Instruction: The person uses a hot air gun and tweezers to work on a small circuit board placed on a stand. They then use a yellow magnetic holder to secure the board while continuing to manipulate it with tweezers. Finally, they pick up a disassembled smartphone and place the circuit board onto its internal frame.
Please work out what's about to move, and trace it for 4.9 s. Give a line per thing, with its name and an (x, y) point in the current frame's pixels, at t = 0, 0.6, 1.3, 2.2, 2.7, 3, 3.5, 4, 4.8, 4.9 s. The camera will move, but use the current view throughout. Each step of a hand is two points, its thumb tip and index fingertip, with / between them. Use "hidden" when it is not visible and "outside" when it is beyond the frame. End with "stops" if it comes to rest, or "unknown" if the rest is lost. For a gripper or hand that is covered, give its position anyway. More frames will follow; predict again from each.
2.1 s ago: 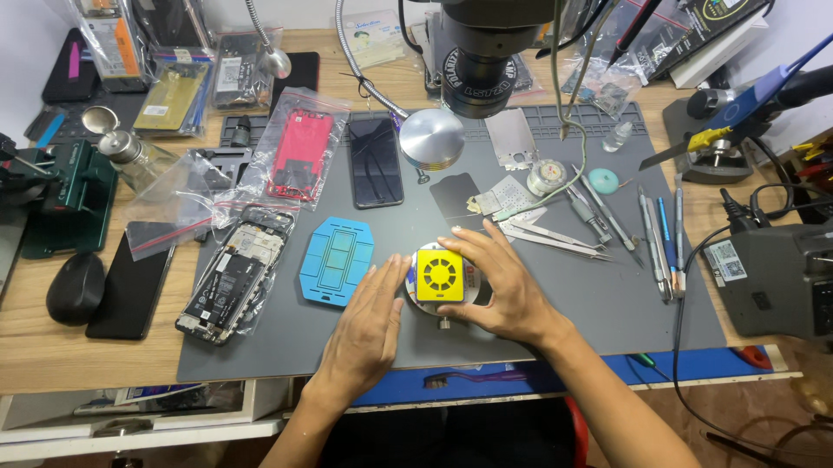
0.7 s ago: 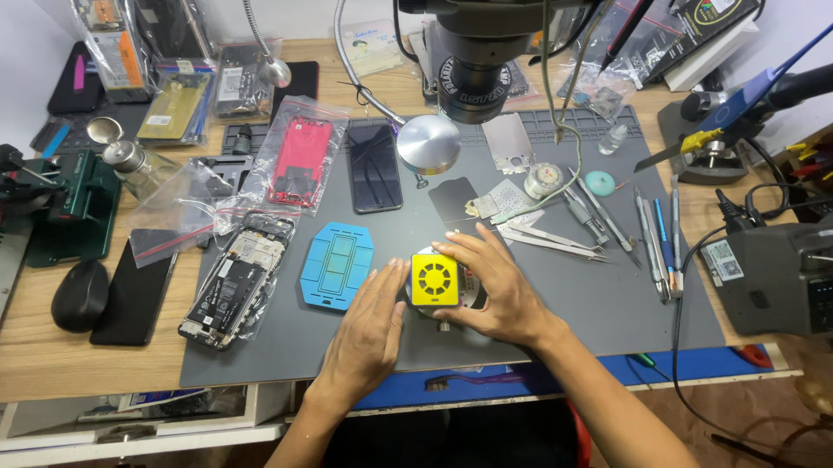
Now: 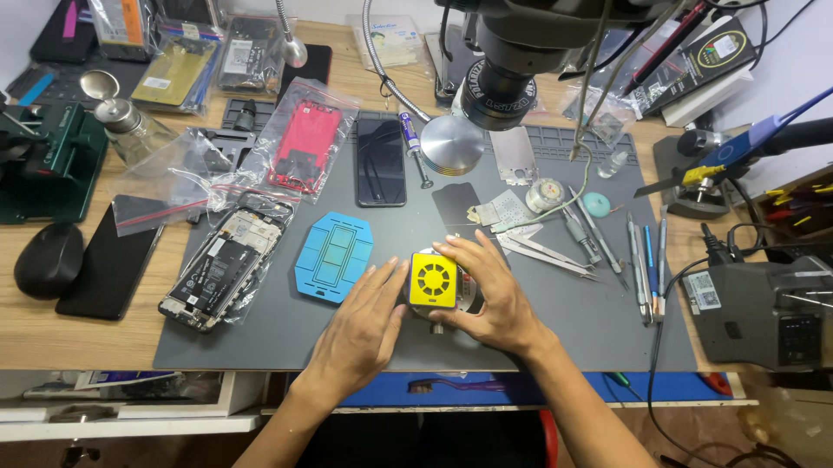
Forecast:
left hand: (400, 308)/(406, 263) (400, 310)/(404, 262) (402, 312)/(413, 267) (396, 306)/(394, 254) (398, 303)/(404, 258) (399, 305)/(405, 260) (400, 307)/(399, 257) (400, 307)/(403, 260) (403, 313)/(421, 273) (403, 313)/(420, 274)

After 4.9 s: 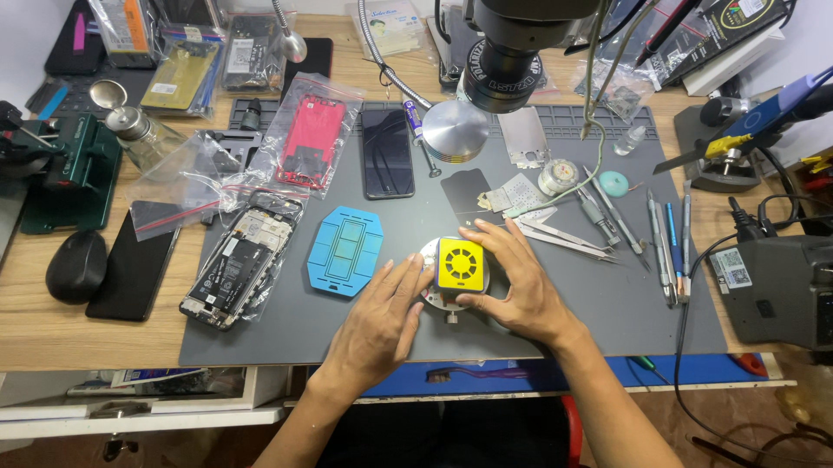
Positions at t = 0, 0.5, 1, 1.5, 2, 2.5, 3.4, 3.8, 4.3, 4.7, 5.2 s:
small yellow square fan: (461, 264) (461, 266) (459, 269) (458, 268) (443, 269) (443, 267) (469, 269) (455, 265) (440, 269) stops
left hand: (417, 304)/(431, 265) (414, 302)/(427, 267) (413, 303)/(415, 259) (411, 302)/(413, 257) (426, 314)/(408, 248) (441, 302)/(433, 232) (466, 304)/(459, 232) (456, 300)/(446, 231) (444, 302)/(432, 234) stops
right hand: (456, 302)/(466, 235) (457, 303)/(466, 237) (455, 308)/(463, 237) (455, 307)/(462, 236) (443, 309)/(449, 236) (511, 286)/(517, 251) (516, 285)/(523, 255) (518, 285)/(524, 255) (516, 285)/(520, 264) (510, 283)/(515, 271) (455, 305)/(458, 245)

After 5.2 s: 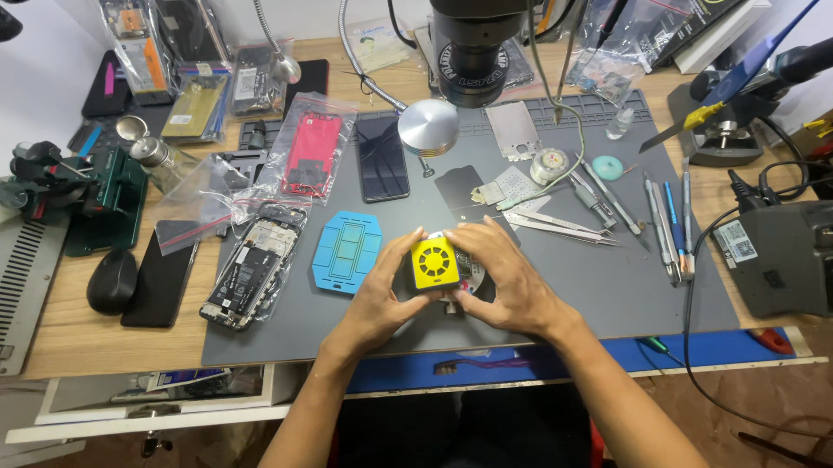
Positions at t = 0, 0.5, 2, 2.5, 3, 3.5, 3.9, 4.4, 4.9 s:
small yellow square fan: (433, 261) (434, 261) (457, 192) (439, 191) stops
round white circuit board holder: (448, 269) (448, 269) (448, 269) (448, 268) (428, 271) (438, 269) stops
small phone circuit board: hidden hidden (445, 266) (445, 266) (427, 269) (434, 269) (434, 269) (432, 263) (402, 238)
left hand: (438, 298)/(422, 228) (429, 301)/(423, 230) (436, 291)/(433, 238) (429, 296)/(429, 235) (379, 275)/(392, 247) (434, 305)/(436, 232) (442, 305)/(447, 234) (442, 301)/(449, 235) (387, 234)/(408, 218)
right hand: (450, 296)/(447, 237) (455, 297)/(450, 233) (460, 223)/(477, 171) (469, 252)/(485, 221) (430, 315)/(446, 236) (467, 297)/(477, 289) (472, 293)/(478, 284) (473, 290)/(480, 268) (440, 242)/(443, 219)

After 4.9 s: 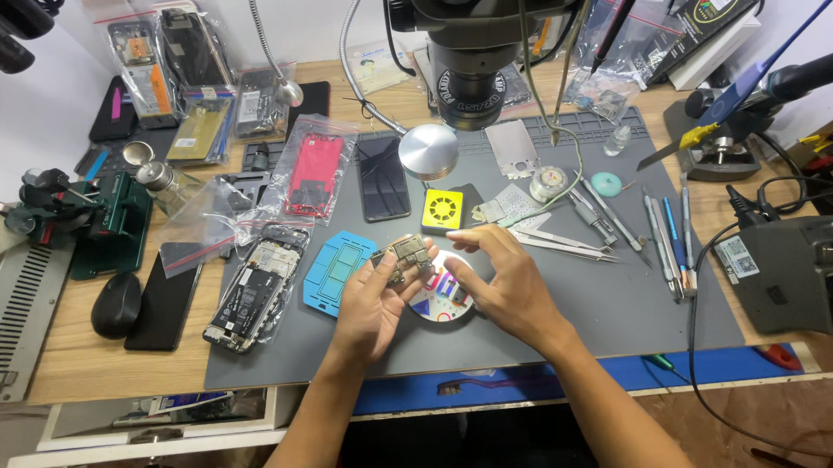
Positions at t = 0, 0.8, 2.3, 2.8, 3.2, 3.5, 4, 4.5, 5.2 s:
round white circuit board holder: (441, 286) (441, 286) (441, 286) (441, 286) (441, 286) (441, 286) (441, 286) (438, 285) (433, 271)
small phone circuit board: (407, 257) (416, 252) (419, 252) (421, 251) (422, 247) (423, 247) (380, 236) (377, 236) (388, 244)
left hand: (392, 254)/(412, 237) (394, 252)/(406, 233) (401, 245)/(413, 233) (406, 244)/(416, 231) (422, 249)/(429, 236) (425, 250)/(430, 236) (378, 247)/(381, 231) (355, 245)/(377, 230) (371, 246)/(386, 238)
right hand: (445, 261)/(448, 238) (433, 255)/(432, 248) (440, 246)/(435, 222) (441, 244)/(436, 220) (444, 243)/(440, 218) (443, 244)/(439, 219) (445, 271)/(457, 232) (425, 319)/(446, 248) (429, 301)/(437, 251)

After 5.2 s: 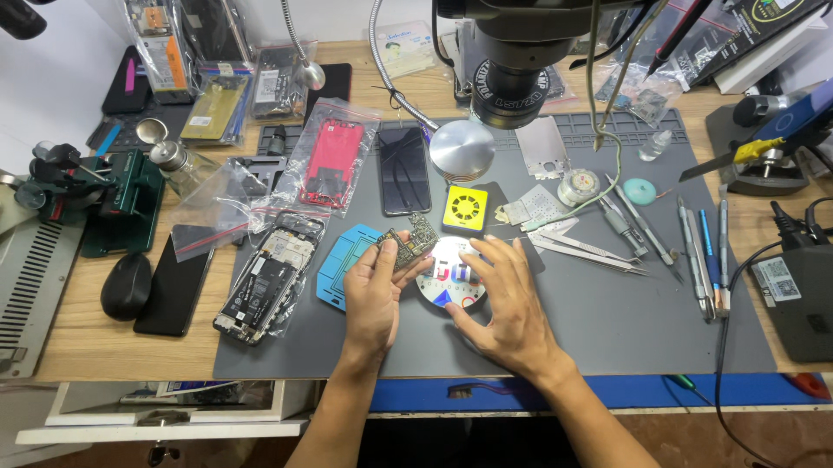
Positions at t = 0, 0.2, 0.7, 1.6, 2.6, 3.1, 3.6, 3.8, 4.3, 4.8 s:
small phone circuit board: (409, 243) (410, 243) (446, 268) (470, 280) (477, 271) (479, 269) (481, 270) (483, 269) (501, 240) (459, 241)
disassembled smartphone frame with battery: (269, 279) (269, 279) (269, 279) (269, 279) (275, 267) (280, 267) (264, 265) (245, 260) (394, 300) (431, 312)
left hand: (391, 244)/(406, 236) (392, 244)/(408, 236) (428, 261)/(445, 252) (424, 279)/(417, 234) (297, 301)/(240, 278) (302, 302)/(245, 264) (293, 298)/(238, 258) (278, 294)/(216, 255) (383, 290)/(388, 262) (417, 302)/(430, 274)
right hand: (448, 305)/(460, 255) (448, 305)/(462, 254) (457, 299)/(474, 256) (501, 287)/(502, 275) (505, 275)/(508, 267) (507, 274)/(510, 266) (511, 274)/(512, 267) (512, 274)/(513, 266) (533, 246)/(539, 230) (483, 238)/(487, 222)

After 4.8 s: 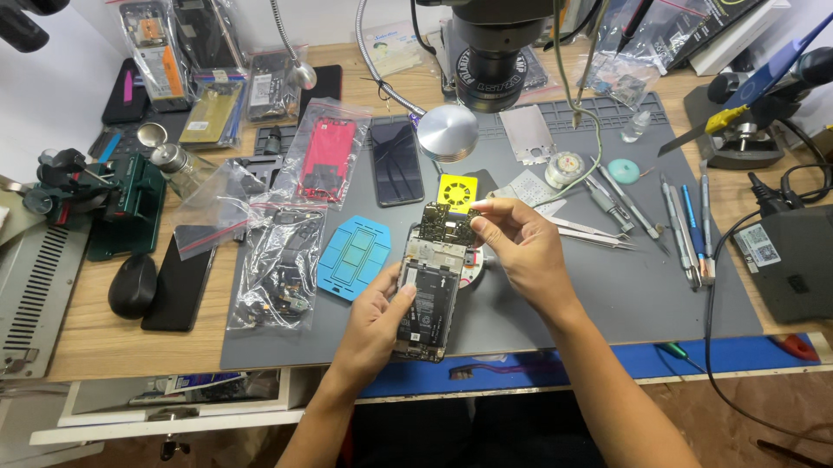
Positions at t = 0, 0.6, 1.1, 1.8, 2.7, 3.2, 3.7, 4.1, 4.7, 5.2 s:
small phone circuit board: (450, 225) (454, 224) (443, 235) (439, 244) (412, 246) (399, 248) (386, 238) (392, 239) (405, 247) (390, 241)
disassembled smartphone frame with battery: (427, 294) (435, 289) (435, 284) (432, 285) (413, 288) (396, 293) (394, 284) (402, 282) (409, 290) (401, 287)
left hand: (413, 285)/(424, 259) (420, 282)/(431, 255) (421, 281)/(430, 254) (419, 284)/(428, 256) (383, 265)/(409, 250) (373, 265)/(399, 250) (361, 264)/(385, 249) (406, 281)/(389, 249) (416, 289)/(403, 257) (401, 279)/(385, 247)
right hand: (472, 220)/(476, 206) (480, 224)/(481, 212) (468, 237)/(470, 225) (466, 242)/(462, 230) (434, 241)/(434, 219) (418, 242)/(425, 222) (425, 256)/(433, 215) (427, 285)/(424, 255) (429, 269)/(419, 245) (416, 291)/(409, 248)

